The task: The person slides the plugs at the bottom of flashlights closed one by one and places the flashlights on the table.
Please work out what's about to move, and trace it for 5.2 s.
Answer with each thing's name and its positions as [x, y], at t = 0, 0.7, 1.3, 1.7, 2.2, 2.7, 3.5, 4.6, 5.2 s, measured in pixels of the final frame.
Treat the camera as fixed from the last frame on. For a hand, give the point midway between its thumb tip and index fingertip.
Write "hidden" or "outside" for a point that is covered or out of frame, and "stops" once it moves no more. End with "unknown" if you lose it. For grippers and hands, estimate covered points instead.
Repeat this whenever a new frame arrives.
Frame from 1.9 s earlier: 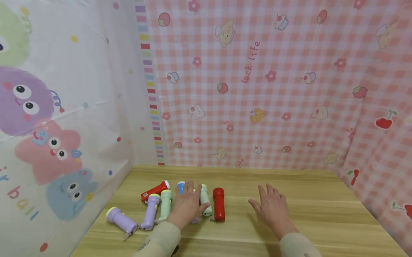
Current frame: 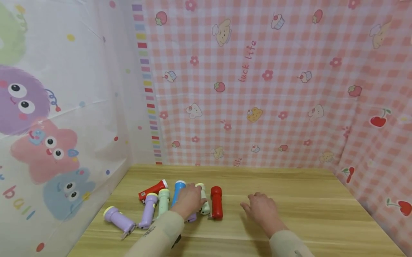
all-red flashlight: [216, 203] [216, 203] [216, 203] [216, 203] [217, 203] [219, 204] [227, 203] [238, 200] [240, 200]
left hand: [202, 194] [201, 196] [201, 198] [202, 198] [201, 199] [201, 199] [201, 198] [206, 196] [215, 197]
right hand: [244, 198] [228, 199] [224, 195] [218, 196] [215, 198] [218, 199] [226, 197] [236, 196] [238, 195]

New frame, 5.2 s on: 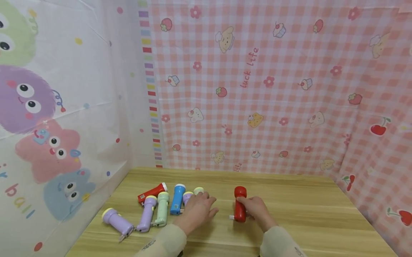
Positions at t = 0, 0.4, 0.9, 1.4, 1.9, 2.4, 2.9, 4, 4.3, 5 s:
left hand: [215, 201] [222, 204] [225, 205] [232, 210] [234, 213] [231, 214] [231, 214] [236, 206] stops

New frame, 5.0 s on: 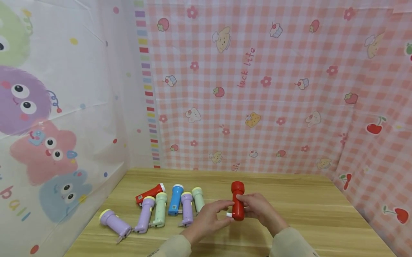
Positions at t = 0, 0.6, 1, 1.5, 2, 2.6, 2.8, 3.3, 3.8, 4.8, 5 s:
all-red flashlight: [238, 201] [238, 201] [237, 201] [237, 201] [236, 201] [239, 205] [240, 208] [246, 212] [254, 217] [260, 220] [260, 220]
left hand: [233, 207] [233, 206] [232, 207] [233, 208] [233, 207] [236, 212] [237, 216] [235, 221] [231, 225] stops
right hand: [235, 195] [235, 196] [234, 196] [234, 196] [233, 196] [236, 200] [237, 203] [243, 206] [251, 209] [257, 211] [256, 212]

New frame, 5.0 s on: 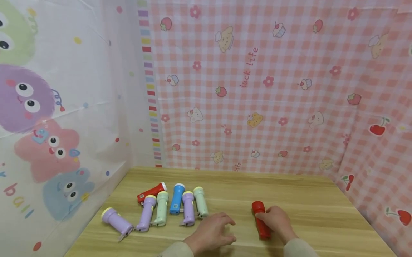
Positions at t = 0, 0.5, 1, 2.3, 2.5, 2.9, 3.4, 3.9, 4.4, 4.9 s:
left hand: [233, 227] [233, 228] [232, 224] [207, 195] [205, 192] [202, 188] [203, 186] [203, 186] [204, 191] [203, 193]

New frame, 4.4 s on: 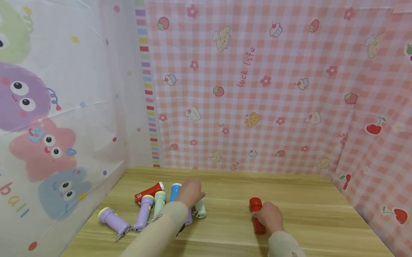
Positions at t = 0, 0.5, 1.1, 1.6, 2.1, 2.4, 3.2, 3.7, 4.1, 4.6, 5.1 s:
pale green flashlight: [200, 203] [199, 203] [201, 204] [207, 206] [208, 207] [208, 207] [209, 207] [213, 205] [215, 204] [214, 199] [218, 199]
left hand: [201, 190] [201, 193] [201, 195] [208, 198] [210, 199] [210, 199] [210, 200] [213, 199] [215, 199] [215, 195] [219, 195]

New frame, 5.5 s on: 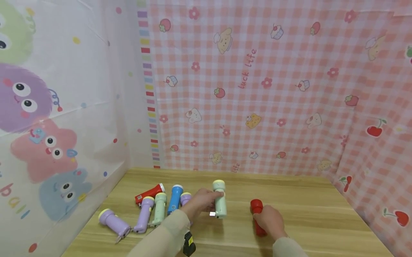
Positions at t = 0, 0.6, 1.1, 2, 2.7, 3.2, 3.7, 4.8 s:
right hand: [256, 213] [253, 214] [255, 212] [235, 192] [223, 199] stops

